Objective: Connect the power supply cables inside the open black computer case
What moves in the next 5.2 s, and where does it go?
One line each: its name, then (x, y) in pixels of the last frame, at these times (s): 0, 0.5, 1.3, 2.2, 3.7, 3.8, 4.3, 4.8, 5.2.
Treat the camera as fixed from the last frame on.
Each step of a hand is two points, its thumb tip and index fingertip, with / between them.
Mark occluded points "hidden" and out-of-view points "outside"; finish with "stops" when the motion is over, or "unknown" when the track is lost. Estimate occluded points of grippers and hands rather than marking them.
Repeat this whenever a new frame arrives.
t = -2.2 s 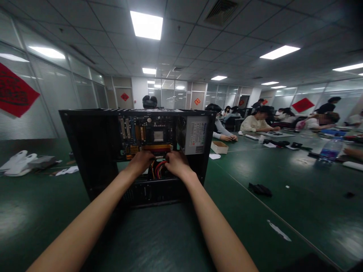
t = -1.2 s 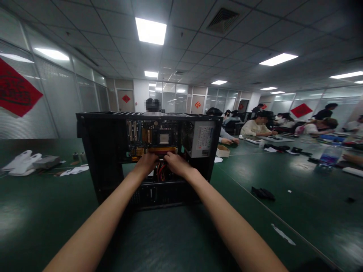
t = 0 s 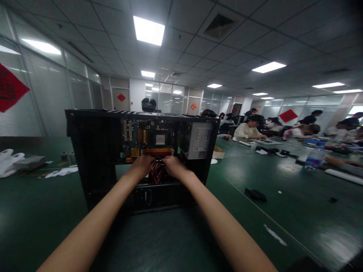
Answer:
open black computer case: (147, 159) (147, 159) (153, 162) (143, 176) (139, 173) (141, 173) (142, 168) (151, 163) (154, 163)
multicolored power cable bundle with black connector: (157, 168) (158, 167) (163, 170) (163, 170) hidden (134, 196) (125, 183) (148, 183) (148, 183)
left hand: (155, 162)/(157, 164) (154, 162)/(157, 164) (148, 174)/(146, 184) (120, 161)/(115, 175) unknown
right hand: (167, 164)/(162, 164) (169, 164)/(164, 164) (174, 186)/(182, 184) (127, 224)/(127, 208) (123, 225)/(124, 203) (126, 223)/(127, 202) (162, 202)/(159, 190) (176, 184)/(179, 183) (177, 181)/(181, 180)

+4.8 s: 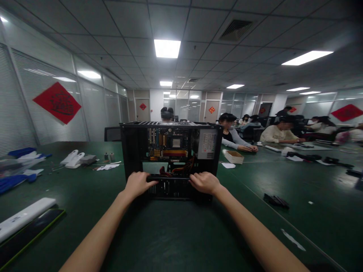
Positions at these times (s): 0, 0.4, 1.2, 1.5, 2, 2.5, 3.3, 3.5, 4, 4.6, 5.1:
multicolored power cable bundle with black connector: (167, 172) (167, 172) (167, 172) (167, 172) (167, 169) (184, 146) (168, 148) (165, 147) (161, 148) (164, 147) (164, 145)
left hand: (158, 181)/(149, 179) (158, 183)/(153, 180) (159, 185)/(152, 182) (159, 183)/(153, 181) (158, 182)/(153, 182) (178, 160)/(174, 139) (179, 162)/(181, 144) (178, 163)/(180, 145) (178, 166)/(179, 149) (178, 163)/(177, 144) (178, 163)/(176, 146)
right hand: (190, 180)/(193, 179) (192, 178)/(196, 178) (191, 181)/(197, 182) (181, 174)/(185, 175) (165, 175)/(168, 172) (178, 147)/(176, 149) (177, 153)/(176, 155) (177, 151)/(175, 153) (175, 154)/(170, 155) (177, 158)/(167, 150) (176, 159)/(165, 147)

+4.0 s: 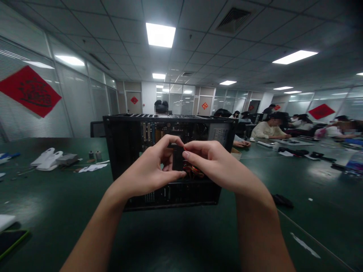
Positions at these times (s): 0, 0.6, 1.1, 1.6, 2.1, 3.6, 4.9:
multicolored power cable bundle with black connector: hidden hidden hidden (188, 152) (181, 157) (180, 166) (180, 168)
left hand: (185, 173)/(184, 149) (185, 168)/(182, 142) (184, 167)/(181, 145) (186, 166)/(184, 142) (184, 165)/(180, 145) (167, 164)/(170, 162) (168, 163)/(172, 163)
right hand: (181, 156)/(173, 157) (183, 161)/(168, 150) (183, 163)/(166, 146) (185, 159)/(172, 137) (186, 158)/(175, 138) (184, 165)/(182, 164) (182, 169)/(180, 169)

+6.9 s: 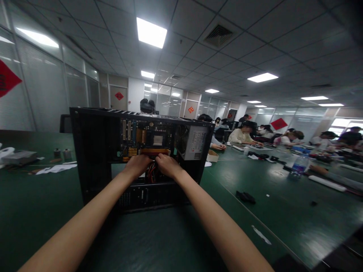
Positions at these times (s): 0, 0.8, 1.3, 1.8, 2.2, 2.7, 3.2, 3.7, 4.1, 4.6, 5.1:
open black computer case: (145, 159) (145, 159) (145, 159) (145, 159) (145, 159) (145, 159) (145, 159) (149, 162) (152, 162) (148, 165) (147, 170)
left hand: (151, 163)/(153, 165) (150, 164)/(153, 164) (150, 164)/(152, 163) (149, 163)/(150, 165) (151, 163)/(153, 164) (151, 164)/(153, 164) (151, 163)/(152, 163) (147, 177)/(143, 185) (143, 176)/(143, 184) (130, 165)/(134, 172) (120, 159)/(119, 173)
right hand: (160, 163)/(157, 162) (160, 164)/(158, 164) (159, 165)/(158, 164) (160, 165)/(159, 164) (161, 164)/(159, 163) (164, 164)/(161, 165) (165, 165)/(161, 165) (170, 182)/(177, 183) (169, 186)/(178, 184) (164, 193)/(166, 187) (133, 206)/(133, 188)

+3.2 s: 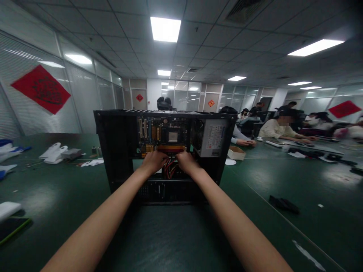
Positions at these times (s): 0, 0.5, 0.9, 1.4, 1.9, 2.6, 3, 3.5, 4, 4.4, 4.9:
open black computer case: (165, 156) (163, 157) (166, 158) (163, 160) (163, 165) (159, 162) (160, 156) (175, 156) (171, 157) (166, 158) (166, 158)
multicolored power cable bundle with black connector: (171, 165) (172, 166) (172, 166) (172, 166) (172, 166) (161, 172) (162, 168) (165, 158) (178, 153) (178, 154) (180, 151)
left hand: (166, 158)/(168, 158) (163, 171)/(159, 179) (159, 170)/(160, 178) (147, 159)/(151, 166) (139, 154)/(138, 167) (157, 169)/(158, 171) (152, 166)/(153, 168) (163, 156)/(165, 154) (180, 154)/(179, 154) (181, 155)/(177, 155) (180, 154)/(185, 158)
right hand: (181, 160)/(178, 160) (186, 178)/(193, 179) (185, 181)/(194, 180) (179, 188)/(182, 183) (150, 198)/(150, 181) (146, 202)/(145, 185) (158, 195)/(158, 181) (194, 177)/(202, 178) (191, 183)/(199, 184) (184, 158)/(184, 149) (176, 142)/(178, 139)

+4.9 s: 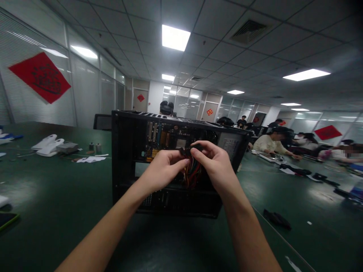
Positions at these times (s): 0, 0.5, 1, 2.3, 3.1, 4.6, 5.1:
multicolored power cable bundle with black connector: (188, 159) (185, 156) (188, 156) (188, 168) (189, 170) (173, 172) (176, 172)
left hand: (192, 162)/(195, 166) (190, 163)/(193, 169) (190, 167)/(195, 163) (189, 173)/(194, 157) (185, 170)/(193, 157) (167, 168)/(169, 167) (172, 166)/(172, 168)
right hand: (190, 150)/(190, 147) (185, 148)/(184, 138) (184, 151)/(183, 136) (190, 157)/(182, 147) (189, 158)/(181, 151) (182, 168)/(180, 166) (181, 170)/(182, 169)

